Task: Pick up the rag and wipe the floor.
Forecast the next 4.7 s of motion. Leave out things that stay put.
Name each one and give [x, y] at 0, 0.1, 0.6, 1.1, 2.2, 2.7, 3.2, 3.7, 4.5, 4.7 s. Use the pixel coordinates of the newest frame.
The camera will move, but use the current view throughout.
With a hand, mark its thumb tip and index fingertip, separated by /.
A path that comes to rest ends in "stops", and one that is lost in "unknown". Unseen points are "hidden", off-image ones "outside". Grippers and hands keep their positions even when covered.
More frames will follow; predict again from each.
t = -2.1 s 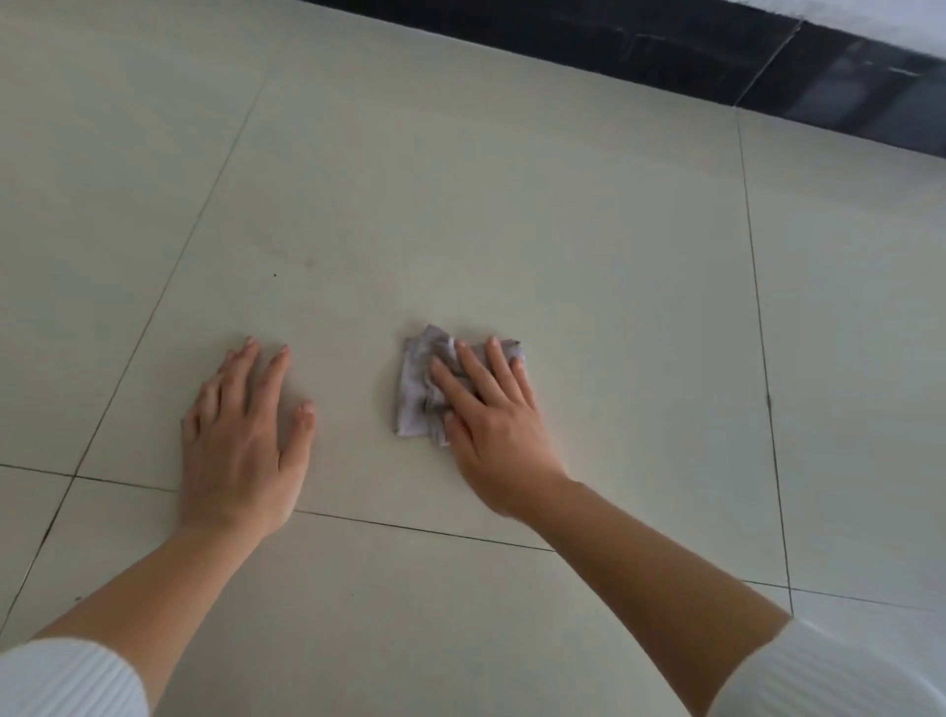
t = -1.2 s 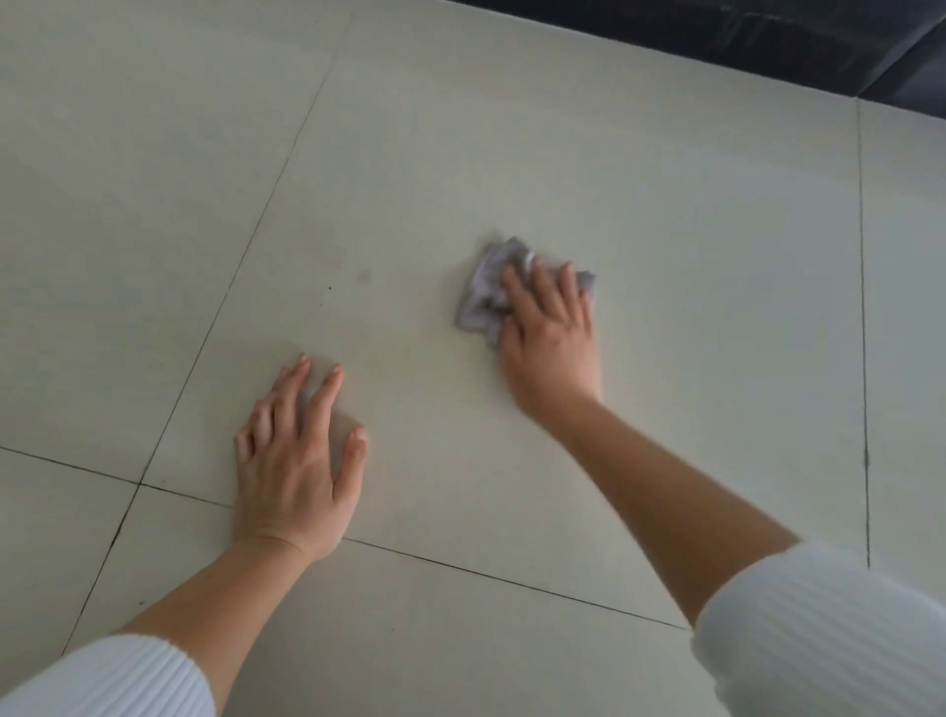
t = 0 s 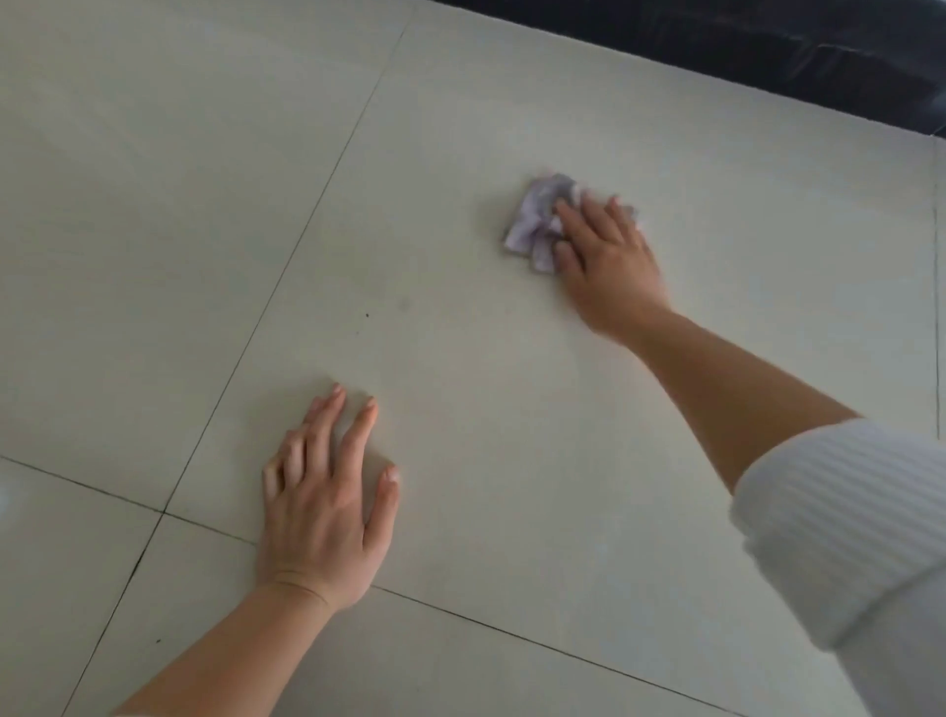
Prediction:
grey rag: [559, 223] [682, 210] [476, 298] [496, 588] [463, 606] [588, 681] [478, 703] [436, 630] [228, 600] [452, 452]
left hand: [386, 467]/[364, 408] [385, 467]/[363, 408] [386, 469]/[364, 411] [388, 474]/[370, 414] [372, 570]/[355, 481] outside/[289, 635] [230, 690]/[243, 580] [110, 669]/[73, 541] [79, 562]/[54, 469] [44, 590]/[42, 476]
right hand: [554, 239]/[556, 205] [673, 225]/[696, 191] [471, 321]/[469, 273] [502, 654]/[494, 568] [463, 657]/[464, 567] outside/[601, 632] outside/[493, 648] [428, 677]/[451, 577] [227, 641]/[252, 570] [441, 477]/[477, 416]

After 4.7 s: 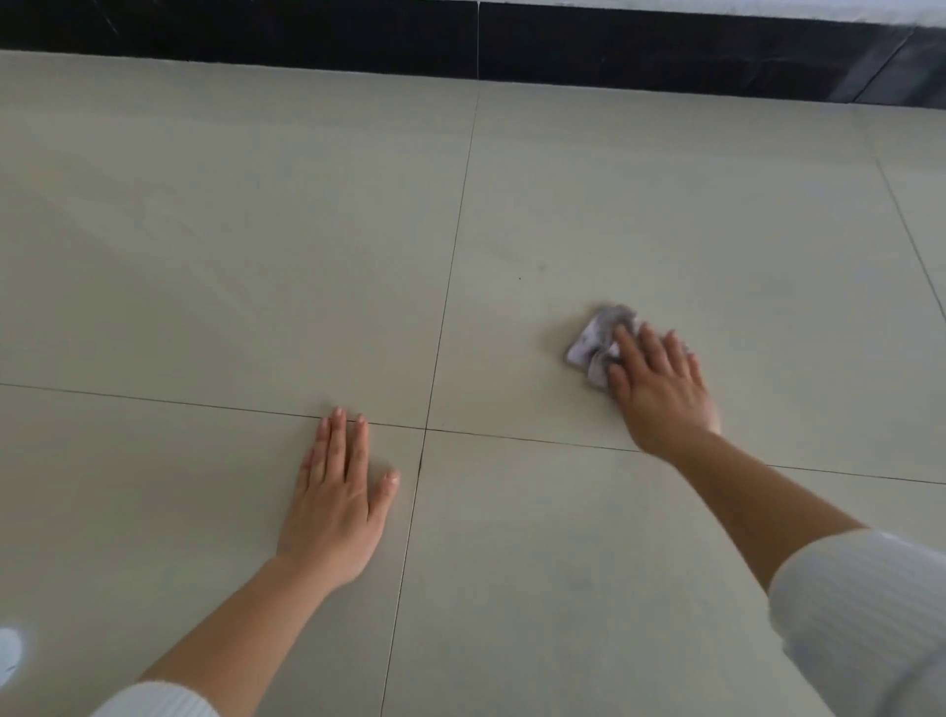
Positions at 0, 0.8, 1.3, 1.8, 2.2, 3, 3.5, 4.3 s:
grey rag: [615, 347] [611, 287] [485, 335] [604, 190] [408, 241] [422, 179] [611, 241] [624, 329]
left hand: [387, 471]/[344, 413] [383, 305]/[359, 275] [384, 305]/[361, 279] [385, 307]/[361, 281] [384, 309]/[359, 282] [385, 309]/[360, 285] [386, 310]/[361, 282] [402, 319]/[364, 279]
right hand: [617, 361]/[623, 322] [612, 302]/[617, 267] [490, 354]/[473, 324] [589, 199]/[610, 176] [420, 249]/[401, 232] [421, 191]/[421, 162] [607, 256]/[616, 233] [636, 351]/[641, 312]

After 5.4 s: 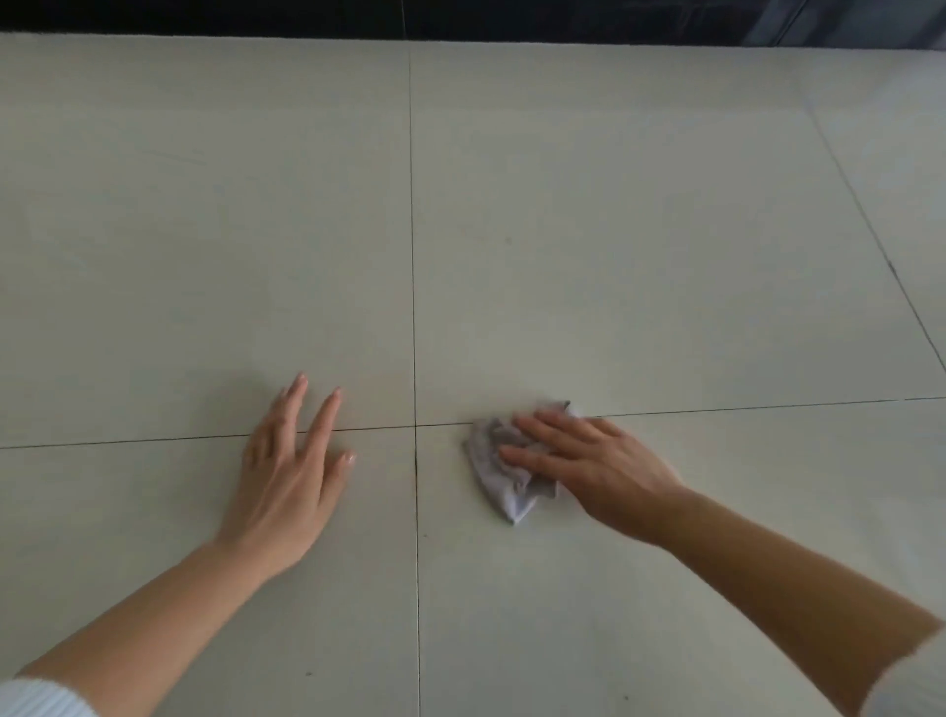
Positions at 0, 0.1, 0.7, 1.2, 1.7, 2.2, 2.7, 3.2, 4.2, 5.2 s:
grey rag: [517, 461] [584, 361] [412, 548] [627, 425] [302, 564] [397, 399] [324, 420] [244, 354] [131, 417] [300, 189]
left hand: [349, 452]/[330, 405] [315, 476]/[274, 441] [259, 547]/[260, 466] [214, 528]/[228, 447] [186, 518]/[181, 437] [107, 539]/[110, 446] [70, 444]/[65, 410] [69, 445]/[61, 405] [53, 448]/[71, 412] [48, 319]/[33, 292]
right hand: [569, 465]/[511, 442] [610, 391]/[584, 339] [470, 606]/[419, 545] [622, 478]/[644, 419] [346, 589]/[322, 549] [400, 423]/[411, 376] [360, 436]/[312, 406] [256, 381]/[241, 338] [145, 436]/[104, 388] [294, 204]/[309, 163]

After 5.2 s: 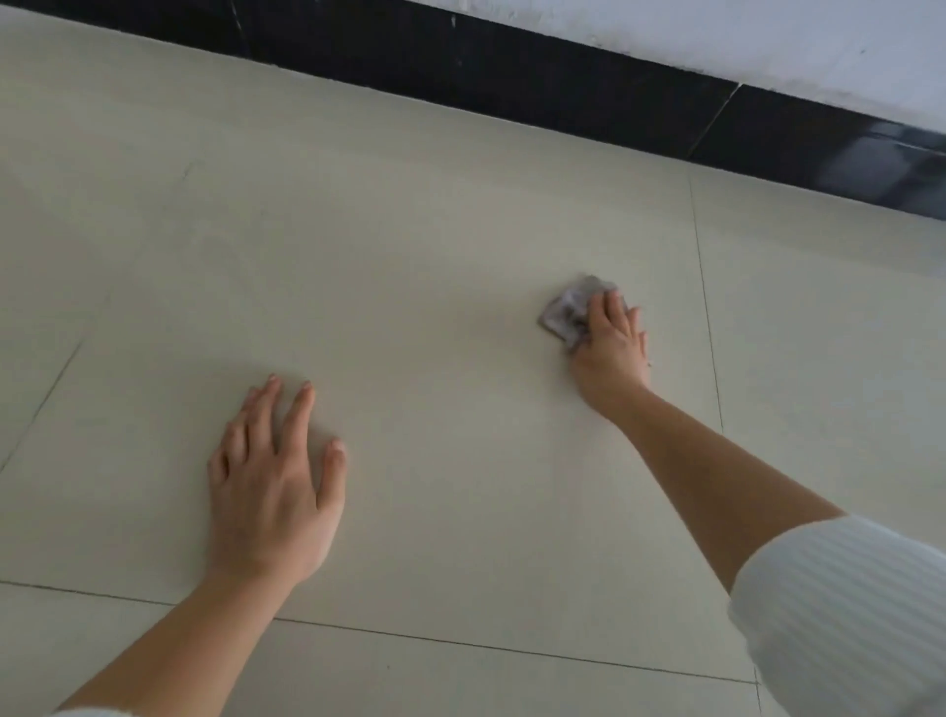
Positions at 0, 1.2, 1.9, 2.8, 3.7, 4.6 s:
grey rag: [587, 316] [382, 315] [589, 420] [401, 350] [296, 267] [341, 712]
left hand: [332, 443]/[301, 393] [330, 441]/[299, 392] [331, 444]/[300, 393] [309, 443]/[292, 381] [180, 431]/[173, 373] [210, 518]/[172, 450]
right hand: [583, 334]/[601, 289] [392, 335]/[370, 283] [612, 467]/[608, 382] [437, 385]/[406, 320] [316, 282]/[293, 241] outside/[343, 672]

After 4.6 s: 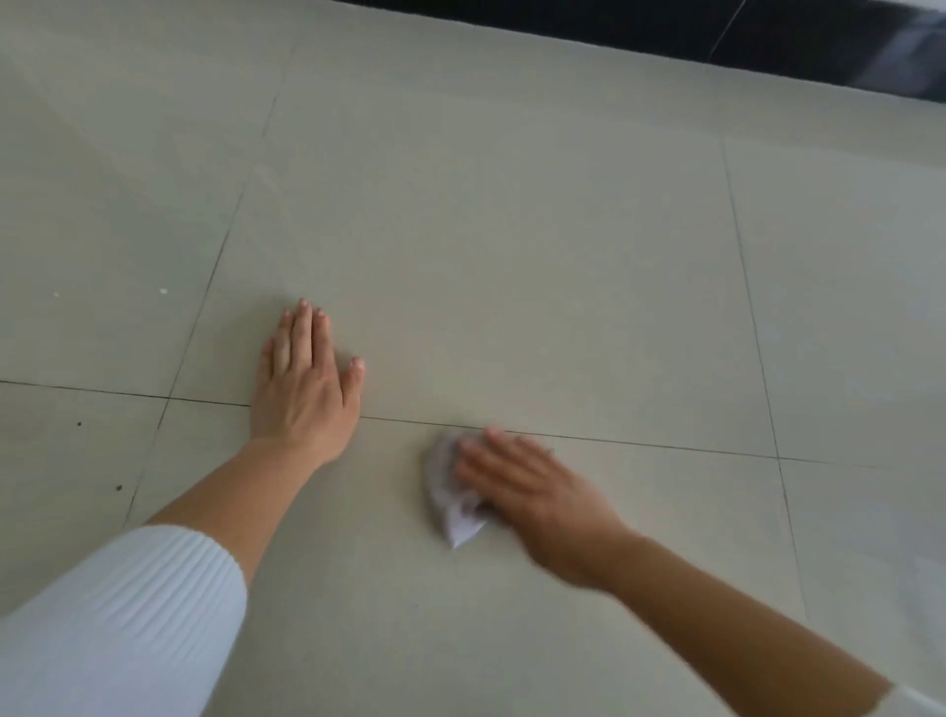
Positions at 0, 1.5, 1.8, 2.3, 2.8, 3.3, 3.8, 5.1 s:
grey rag: [470, 485] [524, 530] [487, 590] [496, 545] [361, 512] hidden hidden hidden
left hand: [351, 362]/[313, 314] [368, 523]/[339, 454] [360, 531]/[338, 458] [363, 526]/[340, 461] [245, 523]/[219, 435] unknown
right hand: [505, 503]/[467, 461] [543, 608]/[521, 527] [525, 562]/[515, 499] [540, 496]/[552, 498] [373, 514]/[363, 495] unknown

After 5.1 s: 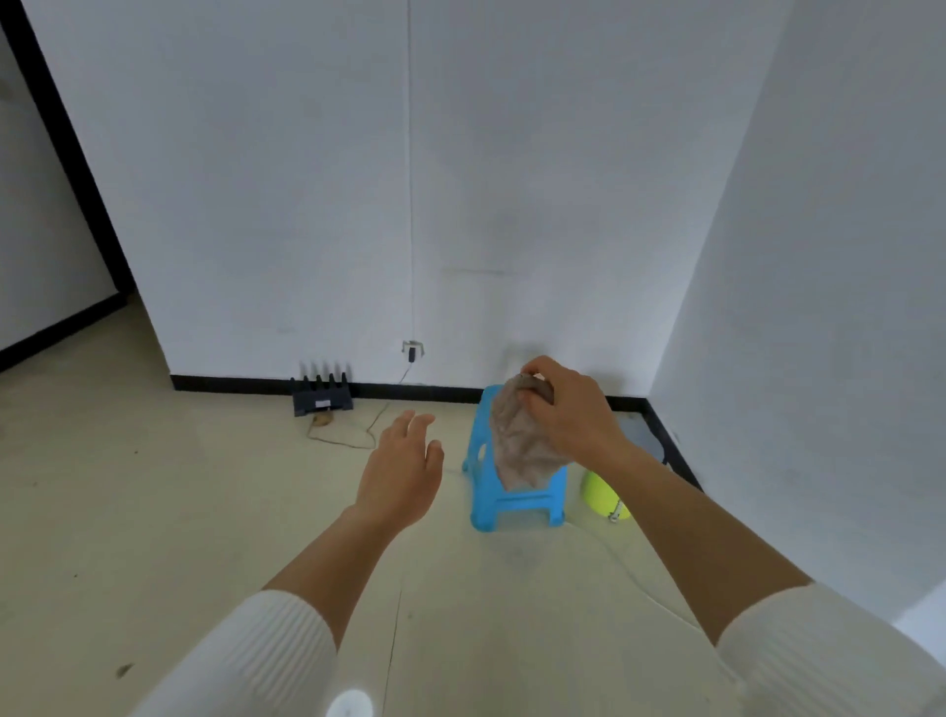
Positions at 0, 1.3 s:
grey rag: [525, 433] [518, 380]
left hand: [432, 439]/[428, 413] [500, 380]/[496, 377]

